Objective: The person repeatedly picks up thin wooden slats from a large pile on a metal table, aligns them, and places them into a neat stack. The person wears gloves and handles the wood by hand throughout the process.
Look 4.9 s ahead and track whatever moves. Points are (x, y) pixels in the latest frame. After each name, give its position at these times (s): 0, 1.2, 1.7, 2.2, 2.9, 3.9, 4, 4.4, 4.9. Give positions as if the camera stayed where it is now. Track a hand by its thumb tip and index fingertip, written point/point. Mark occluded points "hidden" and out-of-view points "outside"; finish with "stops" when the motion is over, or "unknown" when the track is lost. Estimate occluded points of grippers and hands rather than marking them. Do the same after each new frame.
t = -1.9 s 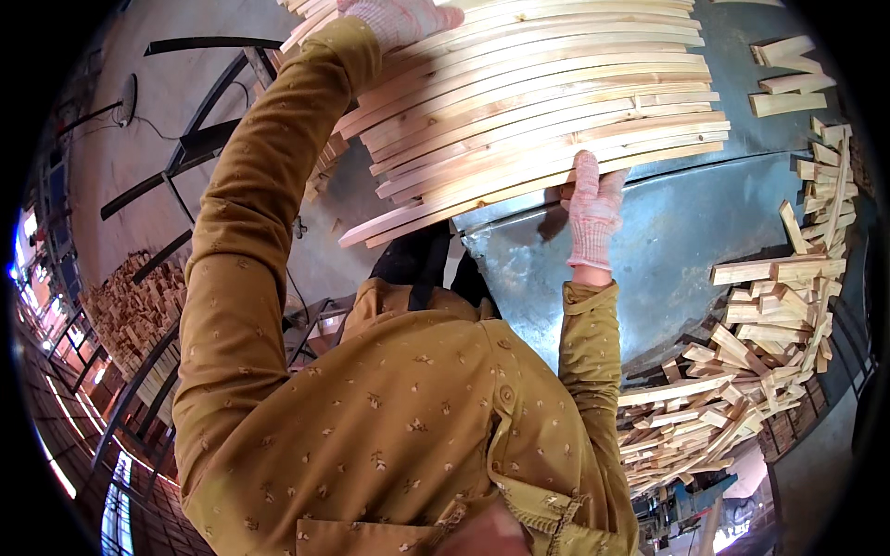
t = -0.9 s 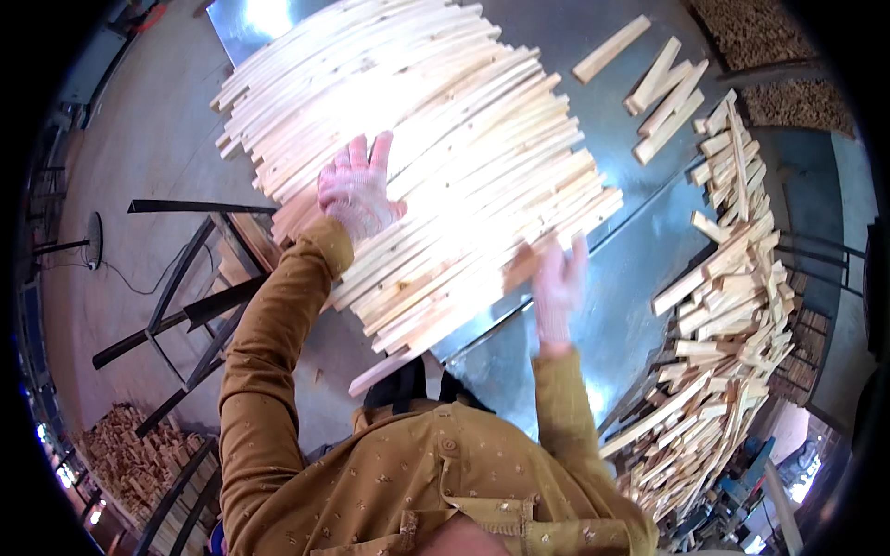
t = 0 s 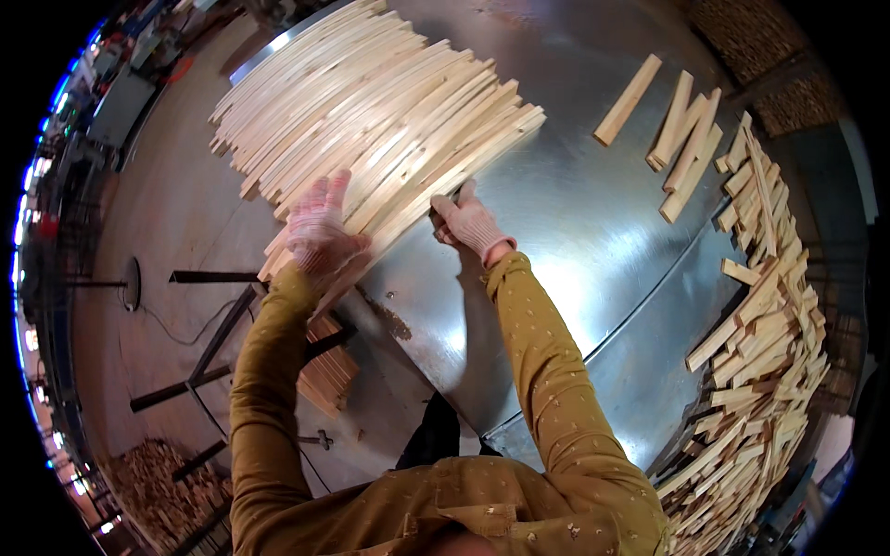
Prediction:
large row of aligned wooden slats: (369, 125) (479, 209) stops
pale wooden slat: hidden (685, 437) (642, 426) (627, 417) (644, 399) hidden hidden hidden hidden
pair of pale wooden slats: hidden hidden (703, 461) (688, 455) (659, 422) hidden hidden hidden hidden
small bunch of long slats: hidden hidden hidden hidden hidden (748, 477) (733, 502) (732, 493) (612, 422)
tan wooden slat: hidden hidden hidden hidden hidden (738, 418) (738, 413) (720, 432) (588, 423)
left hand: (365, 240)/(346, 174) (665, 468)/(658, 462) (635, 434)/(634, 436) (620, 428)/(616, 426) (622, 446)/(611, 439) (700, 432)/(716, 401) (736, 437)/(755, 410) (696, 451)/(691, 439) (553, 464)/(543, 454)
right hand: (445, 200)/(466, 195) (764, 444)/(790, 434) (645, 500)/(649, 482) (641, 494)/(665, 492) (619, 476)/(651, 472) (721, 487)/(727, 480) (703, 517)/(714, 502) (674, 525)/(688, 506) (557, 472)/(582, 446)

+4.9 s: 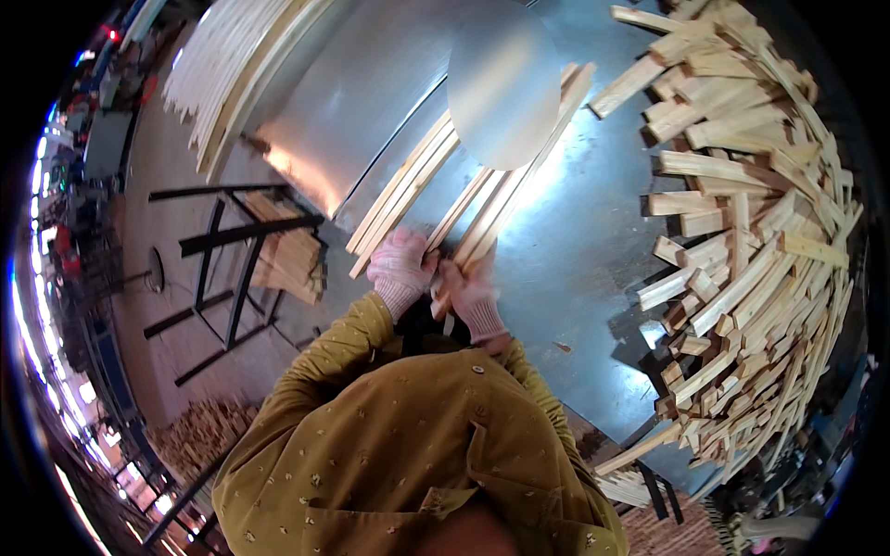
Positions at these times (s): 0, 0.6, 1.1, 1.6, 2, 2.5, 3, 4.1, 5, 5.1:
small bunch of long slats: (512, 195) (491, 166) (490, 149) hidden hidden hidden hidden hidden hidden hidden
tan wooden slat: (470, 195) (464, 149) hidden hidden hidden hidden hidden hidden hidden hidden
bundle of curved wooden slats: (414, 174) (441, 146) (468, 139) (466, 109) (443, 137) stops
pale wooden slat: hidden hidden hidden hidden (752, 250) (525, 147) (479, 157) hidden hidden hidden
small bunch of pale slats: hidden hidden hidden hidden (759, 274) (696, 262) (586, 198) hidden hidden hidden
long pale wooden slat: hidden hidden hidden hidden hidden hidden hidden (557, 196) (349, 32) (351, 4)
curved wooden slat: hidden hidden hidden hidden hidden hidden hidden (601, 232) (578, 198) (557, 200)
left hand: (434, 252)/(421, 240) (408, 227)/(381, 184) (402, 242)/(384, 187) (518, 225)/(506, 152) (732, 239)/(724, 248) (496, 183)/(489, 146) (592, 252)/(587, 227) (572, 199)/(550, 182) (330, 105)/(311, 83) (304, 98)/(286, 79)
right hand: (447, 265)/(486, 236) (425, 230)/(482, 209) (421, 241)/(452, 225) (796, 243)/(809, 275) (752, 269)/(770, 280) (712, 259)/(716, 259) (568, 275)/(596, 266) (580, 256)/(595, 231) (510, 257)/(524, 247) (494, 256)/(509, 246)

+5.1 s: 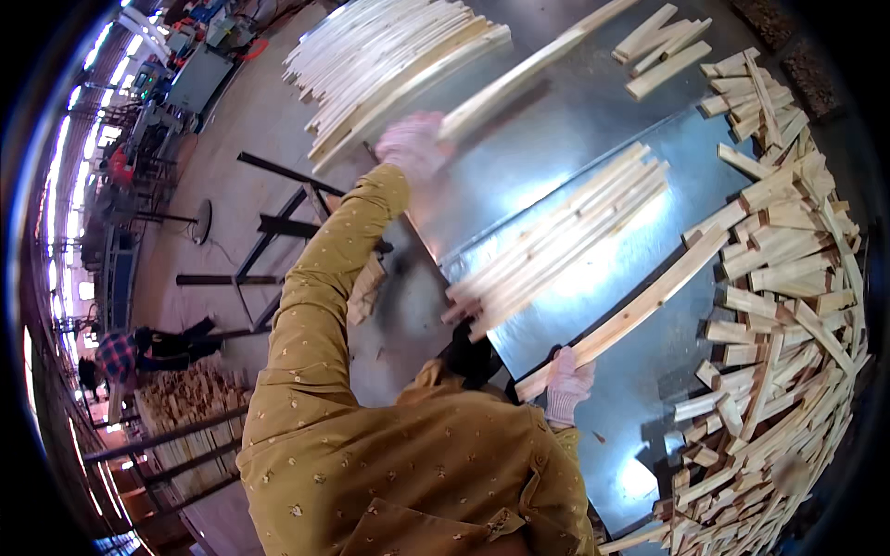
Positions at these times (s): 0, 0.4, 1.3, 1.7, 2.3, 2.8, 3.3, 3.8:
bundle of curved wooden slats: (553, 239) (553, 239) (727, 130) (573, 218) (439, 129) (420, 115) (444, 127) (438, 127)
long pale wooden slat: (521, 76) (415, 87) hidden hidden hidden hidden hidden hidden
curved wooden slat: (633, 313) (615, 286) hidden hidden hidden hidden hidden hidden
left hand: (452, 148)/(436, 120) (393, 105)/(378, 75) (735, 101)/(713, 43) (567, 203)/(558, 183) (395, 149)/(391, 142) (400, 177)/(377, 143) (384, 199)/(378, 194) (368, 192)/(376, 198)
right hand: (569, 348)/(581, 341) (559, 320)/(574, 328) (723, 192)/(754, 189) (584, 271)/(626, 255) (409, 184)/(462, 163) (447, 179)/(462, 162) (468, 188)/(487, 172) (444, 129)/(450, 132)

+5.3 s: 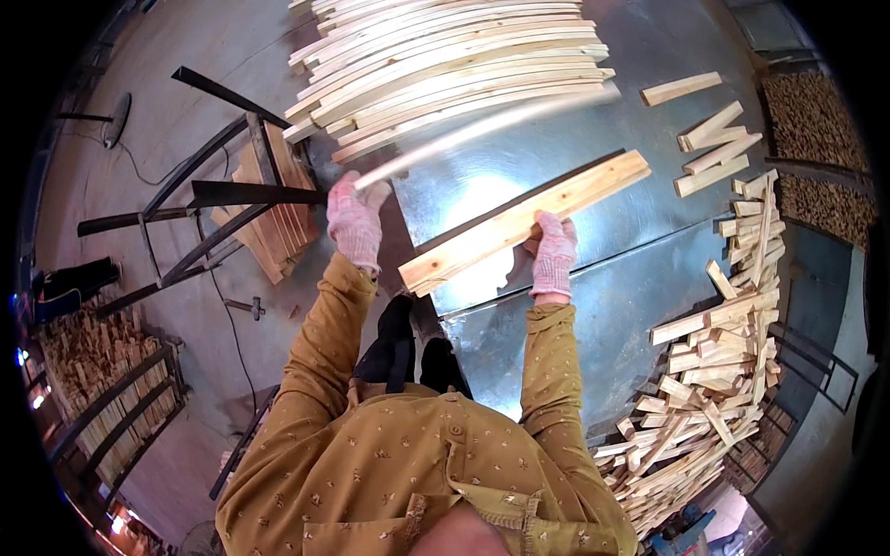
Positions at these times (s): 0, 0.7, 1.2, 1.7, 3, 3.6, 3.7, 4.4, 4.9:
wooden slat with knots: (526, 222) (522, 160) (502, 135) (519, 143) hidden hidden hidden hidden hidden
curved wooden slat: (480, 129) (499, 148) (453, 118) (489, 197) (525, 221) hidden hidden hidden hidden
pale wooden slat: hidden hidden hidden hidden hidden hidden hidden (719, 295) (685, 324)
left hand: (369, 180)/(358, 177) (407, 222)/(392, 190) (317, 256)/(308, 222) (477, 225)/(488, 148) (426, 145)/(449, 121) (376, 155)/(400, 111) (410, 178)/(428, 134) (708, 324)/(713, 278) (637, 380)/(638, 346)
right hand: (540, 210)/(544, 218) (505, 146)/(511, 163) (488, 132)/(494, 153) (500, 241)/(503, 196) (520, 216)/(541, 208) (514, 202)/(522, 191) (624, 333)/(633, 331) (687, 406)/(691, 402) (670, 358)/(690, 361)

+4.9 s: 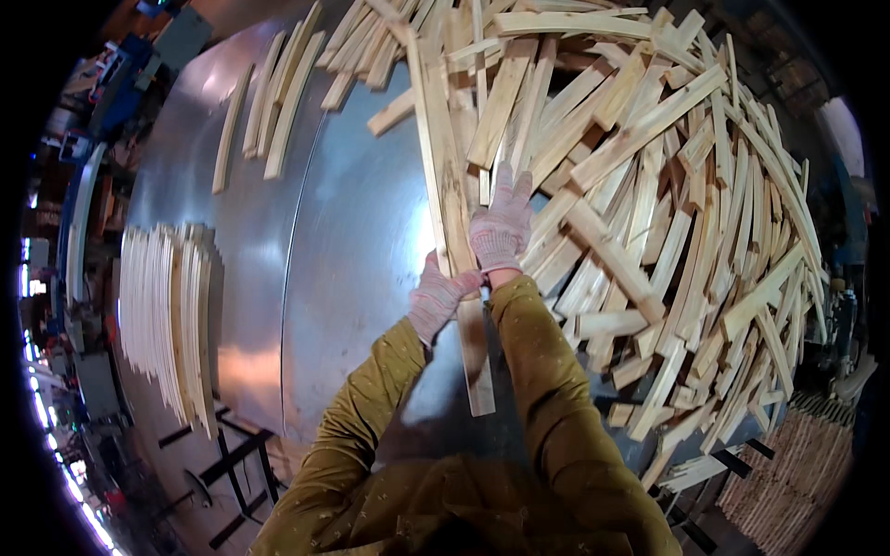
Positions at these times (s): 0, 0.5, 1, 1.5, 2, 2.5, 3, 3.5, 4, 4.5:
pale wooden slat: (434, 174) (318, 307) (352, 301) (330, 314) (326, 331) hidden hidden hidden hidden hidden
pale wooden slat: hidden (534, 302) (321, 312) (319, 303) (313, 314) hidden hidden hidden hidden hidden
dark-grained wooden slat: (452, 160) (452, 160) (452, 160) (407, 279) (400, 344) hidden hidden hidden hidden hidden
bundle of curved wooden slats: hidden hidden hidden hidden hidden (310, 356) (334, 411) (334, 411) (334, 411) (301, 368)
tan wooden slat: hidden hidden hidden hidden hidden (723, 425) (667, 457) (590, 469) (543, 461) (321, 347)
pair of long wooden slats: hidden hidden hidden hidden hidden hidden (759, 468) (750, 466) (735, 410) (425, 403)
left hand: (476, 275)/(447, 249) (338, 360)/(360, 357) (356, 371)/(373, 369) (346, 375)/(347, 367) (334, 404)/(306, 377) (336, 412)/(293, 381) (682, 478)/(684, 454) (622, 424)/(619, 386) (561, 490)/(556, 461) (330, 389)/(288, 373)
right hand: (479, 206)/(507, 167) (501, 420)/(544, 387) (339, 428)/(341, 395) (386, 357)/(405, 327) (386, 351)/(393, 339) (711, 451)/(742, 435) (654, 502)/(674, 481) (707, 453)/(739, 450) (701, 419)/(733, 401) (444, 453)/(442, 403)

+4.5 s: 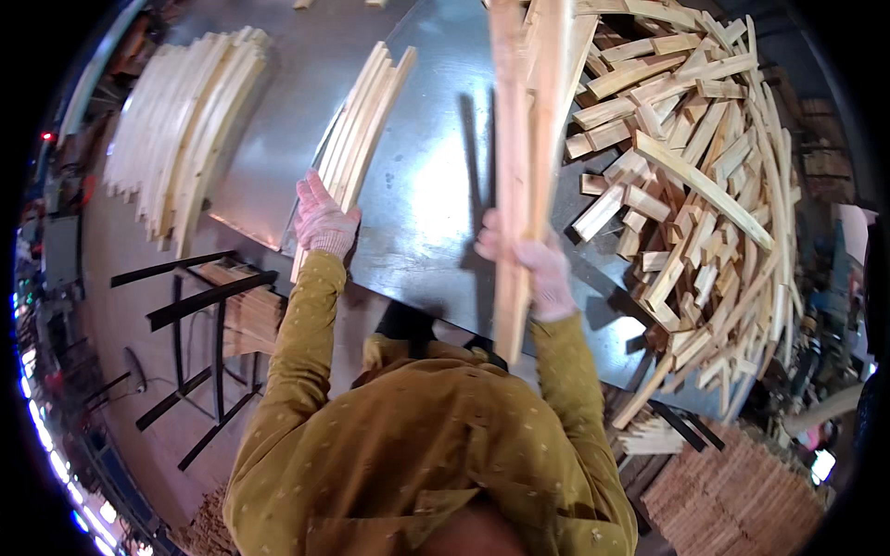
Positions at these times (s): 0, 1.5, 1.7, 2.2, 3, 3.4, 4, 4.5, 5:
pair of long wooden slats: (526, 167) (371, 151) hidden hidden hidden hidden hidden hidden hidden
tan wooden slat: hidden (509, 131) (509, 131) (445, 125) (404, 170) stops
wooden slat with knots: hidden hidden hidden hidden (522, 117) (476, 148) (330, 150) (342, 121) hidden
pale wooden slat: hidden hidden hidden (518, 157) (513, 205) (580, 205) (426, 138) (448, 125) (464, 142)
left hand: (356, 201)/(312, 176) (345, 245)/(297, 210) (389, 199)/(351, 153) (444, 150)/(447, 156) (517, 114)/(524, 133) (466, 186)/(433, 179) (303, 203)/(301, 202) (311, 196)/(318, 190) outside
right hand: (514, 243)/(504, 211) (406, 162)/(439, 147) (554, 103)/(582, 104) (519, 97)/(571, 75) (508, 224)/(485, 212) (552, 214)/(571, 216) (402, 173)/(456, 148) (345, 190)/(367, 162) (455, 230)/(499, 203)

